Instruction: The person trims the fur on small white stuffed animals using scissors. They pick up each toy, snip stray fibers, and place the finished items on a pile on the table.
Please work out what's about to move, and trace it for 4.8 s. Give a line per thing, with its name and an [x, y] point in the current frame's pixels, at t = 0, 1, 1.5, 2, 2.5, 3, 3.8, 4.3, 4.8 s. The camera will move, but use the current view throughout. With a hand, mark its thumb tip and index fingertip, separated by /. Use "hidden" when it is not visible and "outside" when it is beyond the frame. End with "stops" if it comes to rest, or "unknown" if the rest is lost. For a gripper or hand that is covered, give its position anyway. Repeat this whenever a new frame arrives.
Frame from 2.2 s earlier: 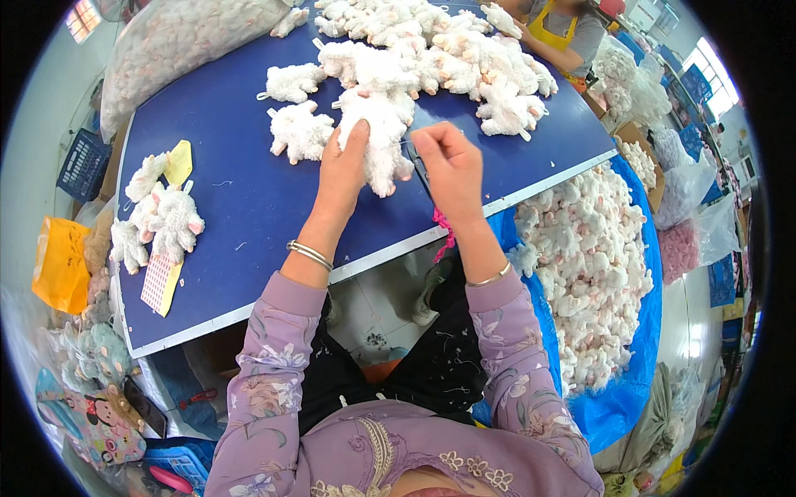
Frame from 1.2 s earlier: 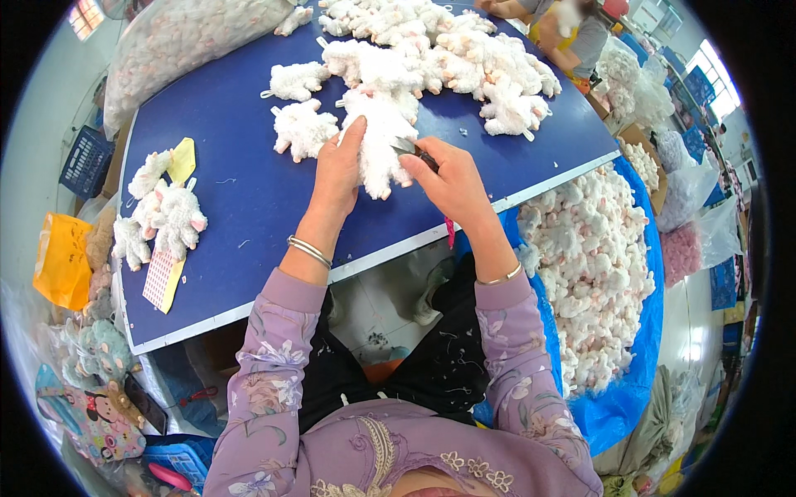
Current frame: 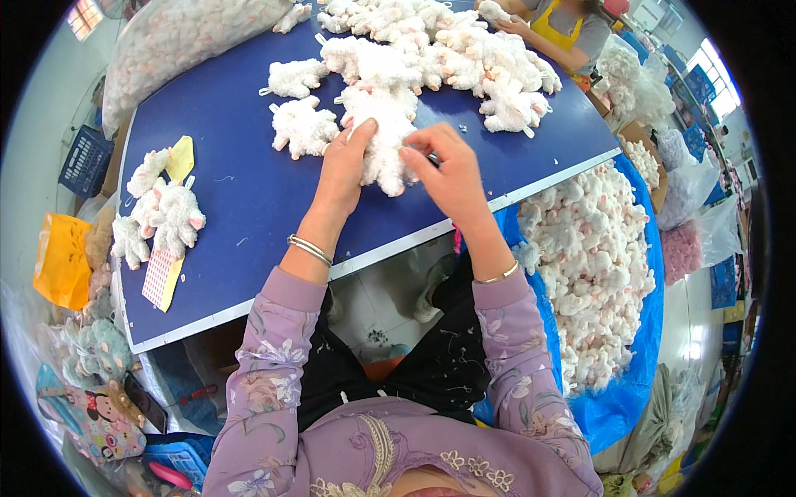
thread snips with pink cord: [432, 160] [460, 167] stops
small white plush lamb: [384, 144] [409, 130] [417, 138] [415, 140] [398, 132] [403, 137] [711, 174] hidden hidden
small white plush lamb: [303, 127] [303, 127] [303, 127] [303, 127] [303, 127] [303, 127] [306, 124] [359, 125] [398, 138]
left hand: [369, 122]/[379, 121] [391, 131]/[389, 129] [371, 124]/[385, 119] [375, 120]/[375, 118] [376, 132]/[367, 129] [382, 134]/[381, 126] [310, 133]/[292, 107] [339, 131]/[354, 124] [375, 154]/[380, 164]
right hand: [409, 153]/[413, 145] [458, 129]/[440, 121] [465, 125]/[456, 127] [447, 129]/[439, 130] [456, 125]/[452, 129] [450, 129]/[443, 130] [589, 129]/[541, 92] [389, 158]/[391, 141] [426, 139]/[422, 137]

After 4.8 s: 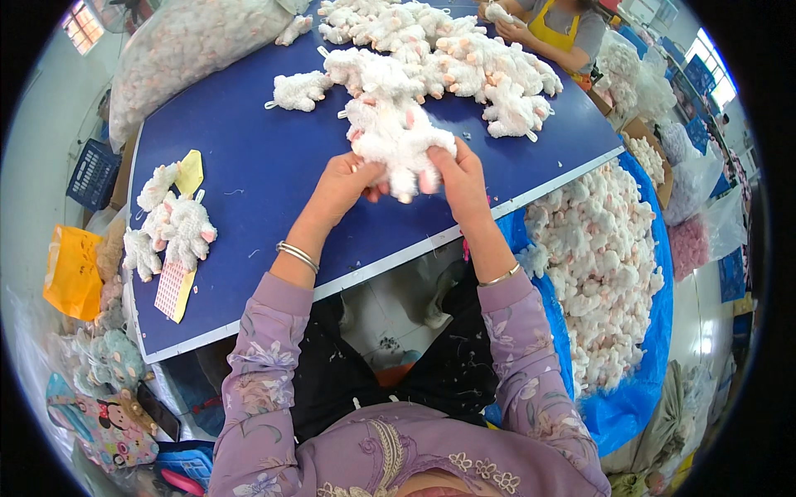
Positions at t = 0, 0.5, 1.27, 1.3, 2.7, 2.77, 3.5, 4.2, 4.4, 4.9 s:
small white plush lamb: [403, 149] [438, 150] [403, 157] [395, 151] [690, 132] [710, 171] hidden hidden hidden hidden
small white plush lamb: [377, 116] [377, 116] [377, 116] [377, 116] [377, 116] [396, 114] [440, 142] [424, 154] [436, 151] [426, 146]
left hand: [381, 165]/[386, 174] [399, 173]/[403, 174] [394, 164]/[401, 160] [388, 157]/[396, 151] [378, 129]/[369, 115] [390, 132]/[379, 109] [413, 170]/[411, 131] [407, 159]/[409, 151] [399, 146]/[407, 140] [391, 138]/[401, 139]
right hand: [431, 148]/[426, 146] [466, 136]/[459, 132] [449, 140]/[435, 143] [452, 139]/[438, 143] [621, 142]/[579, 97] [581, 132]/[536, 102] [429, 149]/[424, 133] [441, 150]/[441, 136] [476, 130]/[466, 122] [450, 136]/[441, 136]

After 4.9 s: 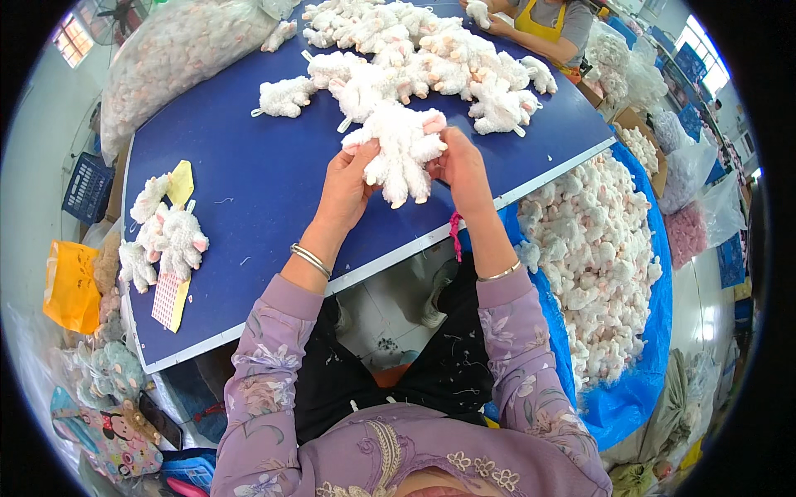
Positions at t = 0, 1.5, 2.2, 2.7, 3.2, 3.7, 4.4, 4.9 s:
small white plush lamb: [366, 94] [376, 136] [363, 148] [355, 140] [353, 140] [336, 135] [374, 176] [403, 134]
left hand: [374, 141]/[384, 140] [351, 153]/[344, 141] [348, 148]/[361, 143] [334, 141]/[348, 140] [338, 142]/[347, 136] [324, 135]/[330, 132] [360, 161]/[367, 160] [366, 153]/[379, 149]
right hand: [434, 135]/[425, 135] [415, 147]/[412, 140] [398, 154]/[405, 137] [412, 150]/[404, 146] [386, 167]/[402, 155] [383, 177]/[391, 178] [395, 174]/[392, 160] [428, 149]/[432, 139]

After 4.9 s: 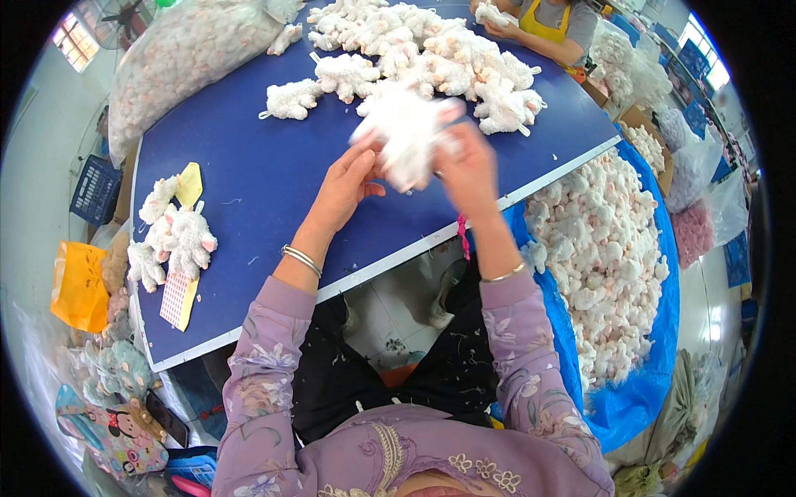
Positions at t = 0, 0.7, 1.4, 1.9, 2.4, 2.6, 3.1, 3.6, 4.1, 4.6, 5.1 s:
small white plush lamb: [381, 96] [376, 117] [348, 157] [347, 154] [341, 149] [334, 149] [376, 161] hidden hidden hidden hidden
small white plush lamb: [292, 98] [292, 98] [292, 98] [292, 98] [292, 98] [292, 98] [292, 98] [294, 99] [366, 157] [406, 161] [401, 168]
left hand: [372, 154]/[386, 150] [369, 136]/[365, 136] [361, 156]/[366, 136] [357, 151]/[365, 141] [342, 140]/[346, 137] [335, 140]/[338, 135] [386, 164]/[385, 147] [307, 117]/[296, 105] [348, 167]/[355, 146] [366, 161]/[387, 156] [368, 159]/[384, 168]
right hand: [433, 149]/[437, 139] [433, 142]/[429, 140] [421, 143]/[416, 144] [387, 175]/[394, 162] [398, 160]/[407, 160] [390, 169]/[397, 163] [397, 174]/[389, 175] [395, 181]/[382, 177] [383, 171]/[384, 156] [420, 150]/[428, 131] [423, 142]/[421, 126]

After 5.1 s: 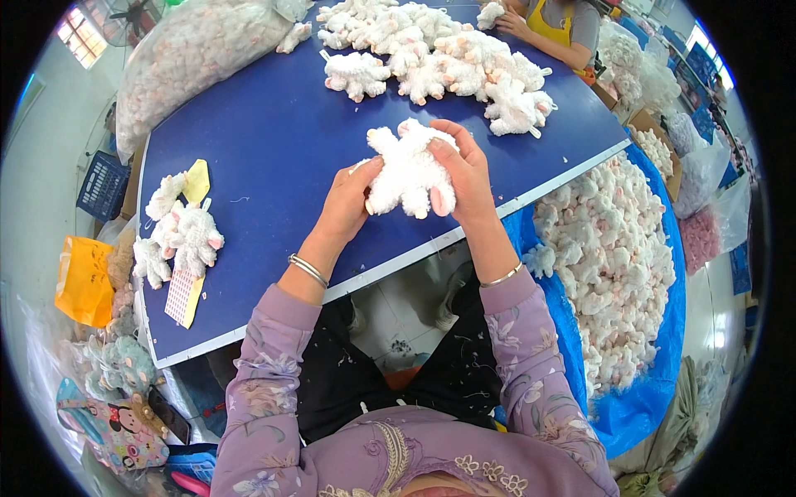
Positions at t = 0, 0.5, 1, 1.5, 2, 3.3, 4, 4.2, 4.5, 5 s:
small white plush lamb: [412, 168] [404, 202] [356, 145] [351, 147] [340, 149] [557, 65] hidden hidden hidden hidden
small white plush lamb: [357, 75] [357, 75] [357, 75] [357, 75] [357, 75] [357, 75] [361, 73] [356, 106] [365, 135] [387, 154]
small white plush lamb: [422, 80] [422, 80] [422, 80] [422, 80] [422, 80] [422, 80] [422, 80] [402, 100] [405, 112] [405, 112]
left hand: [378, 158]/[395, 167] [401, 200]/[411, 192] [356, 144]/[371, 146] [361, 147]/[371, 150] [361, 149]/[359, 138] [407, 175]/[415, 174] [363, 98]/[356, 85] [348, 119]/[339, 107] [334, 135]/[338, 126] [368, 144]/[371, 148]
right hand: [434, 143]/[432, 126] [418, 157]/[408, 153] [393, 181]/[398, 162] [388, 179]/[400, 166] [375, 190]/[382, 175] [544, 117]/[527, 92] [388, 197]/[390, 193] [387, 186]/[389, 185] [386, 156]/[389, 148] [405, 155]/[402, 141]

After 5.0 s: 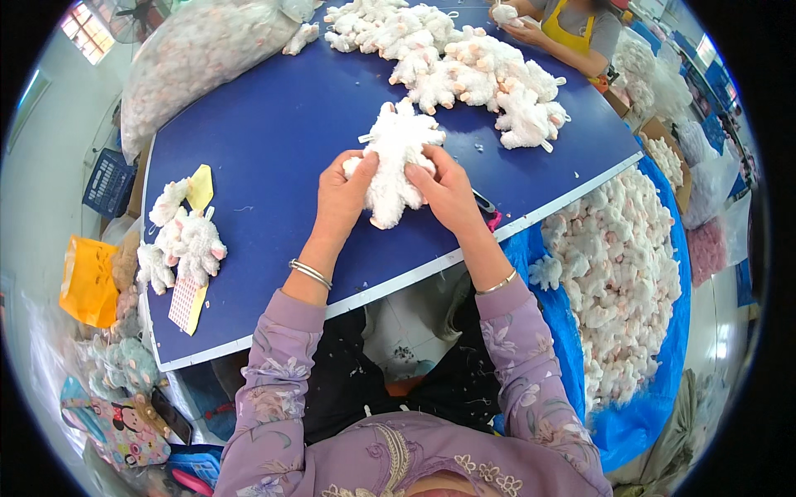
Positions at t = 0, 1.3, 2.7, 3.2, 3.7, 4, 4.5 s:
small white plush lamb: [392, 171] [396, 155] hidden hidden hidden hidden hidden
small white plush lamb: [410, 124] [410, 124] [385, 136] [375, 132] [388, 137] [325, 148] [350, 150]
left hand: [373, 156]/[377, 160] [335, 141]/[352, 161] [395, 170]/[401, 175] [392, 170]/[397, 174] [385, 158]/[396, 166] [350, 148]/[365, 158] [375, 158]/[381, 163]
right hand: [411, 168]/[409, 153] [419, 164]/[415, 158] [419, 168]/[425, 157] [412, 169]/[415, 150] [407, 170]/[409, 161] [396, 176]/[397, 168] [392, 171]/[401, 162]

